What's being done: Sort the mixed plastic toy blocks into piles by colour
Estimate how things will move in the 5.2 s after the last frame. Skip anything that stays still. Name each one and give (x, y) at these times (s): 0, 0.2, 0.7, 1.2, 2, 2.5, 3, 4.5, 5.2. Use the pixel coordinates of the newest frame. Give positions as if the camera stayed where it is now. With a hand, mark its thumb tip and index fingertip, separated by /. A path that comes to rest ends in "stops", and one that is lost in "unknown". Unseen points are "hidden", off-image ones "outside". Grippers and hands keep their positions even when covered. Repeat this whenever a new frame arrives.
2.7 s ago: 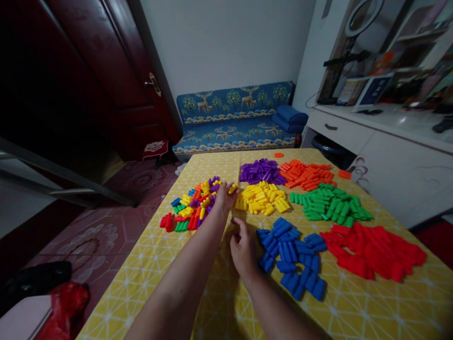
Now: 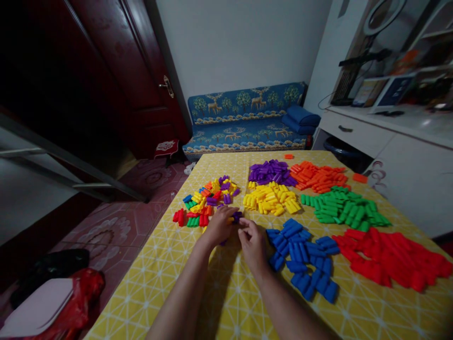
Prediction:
purple block: (237, 216) (236, 214) (257, 224) (259, 225) (272, 170) hidden hidden hidden hidden
small yellow block: hidden (230, 217) (243, 230) (233, 220) (240, 217) (242, 217) (261, 190) hidden hidden
purple block: (227, 199) (227, 199) (227, 199) (227, 199) (227, 199) (227, 199) (227, 199) (219, 217) (264, 170)
left hand: (233, 223)/(240, 208) (231, 222)/(239, 208) (249, 229)/(245, 221) (233, 218)/(233, 214) (235, 215)/(244, 214) (237, 217)/(242, 210) (246, 220)/(248, 217) (238, 215)/(240, 208) (238, 214)/(239, 210)
right hand: (241, 229)/(240, 220) (243, 227)/(245, 217) (254, 222)/(254, 218) (259, 223)/(261, 220) (264, 173)/(270, 163) (241, 221)/(238, 216) (260, 193)/(257, 186) (242, 226)/(237, 217) (268, 166)/(273, 162)

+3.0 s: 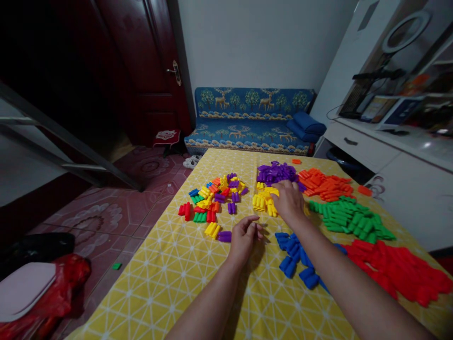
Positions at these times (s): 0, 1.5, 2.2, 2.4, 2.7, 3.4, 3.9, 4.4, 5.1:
purple block: (232, 209) (257, 219) (284, 173) hidden hidden hidden hidden hidden hidden
purple block: (225, 236) (225, 236) (225, 236) (225, 236) (225, 236) (225, 236) (225, 236) (230, 225) (236, 212)
left hand: (259, 220)/(259, 218) (255, 215)/(253, 208) (251, 214)/(250, 210) (252, 216)/(251, 211) (252, 216)/(252, 212) (254, 216)/(254, 213) (255, 221)/(260, 220) (229, 231)/(233, 221) (242, 213)/(240, 209)
right hand: (272, 194)/(269, 187) (253, 227)/(247, 217) (281, 169)/(287, 165) (272, 176)/(279, 173) unknown

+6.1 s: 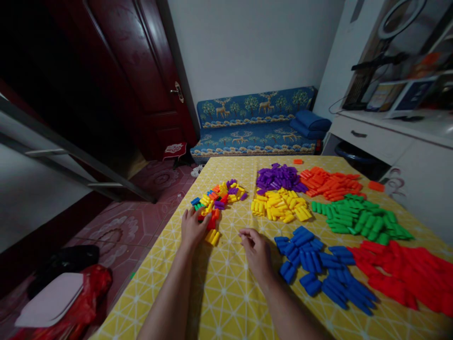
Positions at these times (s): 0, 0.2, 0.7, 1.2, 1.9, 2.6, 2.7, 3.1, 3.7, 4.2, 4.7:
red block: (203, 221) (206, 221) hidden hidden (205, 224) (213, 221) (213, 221) (239, 222) (254, 228) stops
red block: hidden hidden hidden hidden hidden hidden hidden (233, 228) (245, 226) (244, 227) (238, 221)
left hand: (207, 214)/(203, 208) (214, 222)/(212, 214) (217, 220)/(218, 212) (220, 212)/(222, 202) (256, 202)/(259, 195) (216, 221)/(218, 214) (215, 218)/(218, 214) (230, 212)/(235, 211) (241, 221)/(247, 223) (240, 220)/(244, 231) (237, 220)/(242, 223)
right hand: (243, 235)/(240, 233) (244, 235)/(240, 233) (244, 236)/(239, 233) (243, 236)/(239, 233) (244, 238)/(238, 233) (243, 237)/(238, 234) (243, 237)/(238, 234) (249, 229)/(250, 218) (254, 228)/(254, 219) (255, 228)/(252, 228) (259, 229)/(254, 229)

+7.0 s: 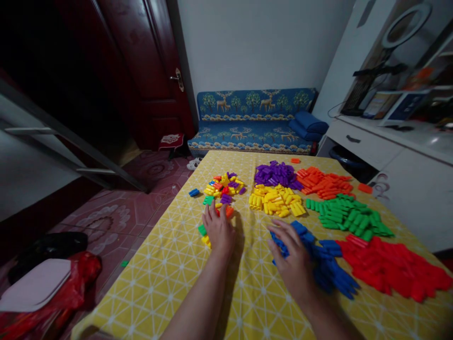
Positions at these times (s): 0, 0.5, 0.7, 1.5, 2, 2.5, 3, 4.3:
orange block: (229, 212) (231, 212) (232, 213) (258, 233) (302, 196) hidden hidden hidden
red block: hidden hidden (221, 211) (246, 240) (234, 221) (235, 217) (239, 217) hidden
red block: hidden hidden hidden (239, 248) (232, 232) (239, 225) (251, 221) hidden
left hand: (226, 222)/(226, 206) (227, 219)/(228, 206) (235, 218)/(232, 206) (253, 225)/(251, 240) (227, 206)/(237, 209) (218, 207)/(235, 202) (222, 205)/(243, 201) (235, 214)/(237, 212)
right hand: (274, 238)/(269, 228) (242, 245)/(235, 237) (241, 245)/(234, 238) (255, 236)/(256, 225) (300, 197)/(303, 192) (257, 212)/(257, 203) (252, 221)/(249, 213) (320, 231)/(312, 225)

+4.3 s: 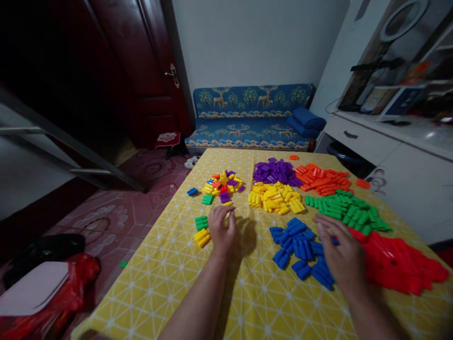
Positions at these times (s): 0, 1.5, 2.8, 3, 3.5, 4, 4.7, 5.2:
wide yellow block: (202, 237) (202, 237) (202, 237) (202, 237) (202, 237) (202, 237) (221, 233) (242, 232)
green block: (202, 223) hidden hidden (248, 228) (248, 217) (265, 217) hidden hidden
green block: (207, 199) (224, 213) (251, 225) (286, 209) hidden hidden hidden hidden
left hand: (234, 213)/(236, 210) (231, 216)/(229, 205) (244, 211)/(248, 211) (246, 212)/(251, 214) (244, 213)/(246, 207) (252, 218)/(254, 212) (227, 223)/(222, 218) (242, 228)/(239, 228)
right hand: (320, 228)/(312, 222) (240, 235)/(237, 225) (253, 230)/(253, 225) (286, 215)/(286, 215) (317, 211)/(329, 204) (265, 218)/(266, 210) (267, 220)/(262, 216) (244, 237)/(240, 221)

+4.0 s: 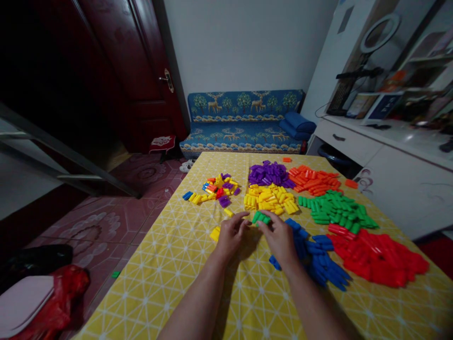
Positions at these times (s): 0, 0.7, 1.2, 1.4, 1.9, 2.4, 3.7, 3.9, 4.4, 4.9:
wide yellow block: (215, 234) (217, 236) (239, 234) (241, 235) (250, 214) (255, 214) hidden hidden hidden hidden
purple block: (224, 201) (224, 201) (224, 201) (224, 201) (224, 201) (224, 201) (237, 217) (241, 229) stops
blue block: (188, 195) (188, 195) (188, 195) (188, 195) (188, 195) (188, 195) (188, 195) (188, 195) (187, 195) (207, 204)
yellow block: (196, 198) (196, 198) (196, 198) (196, 198) (196, 198) (196, 198) (196, 198) (196, 198) (200, 198) (218, 205)
left hand: (248, 221)/(249, 214) (224, 226)/(218, 221) (238, 231)/(235, 230) (240, 228)/(238, 229) (233, 220)/(238, 216) (228, 213)/(231, 202) (236, 212)/(237, 206) (243, 219)/(242, 208) (204, 198)/(194, 188) (214, 211)/(217, 203)
right hand: (261, 220)/(261, 211) (263, 221)/(258, 218) (240, 240)/(236, 223) (242, 241)/(236, 227) (250, 225)/(247, 216) (239, 235)/(236, 218) (246, 229)/(245, 211) (242, 235)/(240, 213) (241, 234)/(235, 226) (241, 231)/(237, 223)

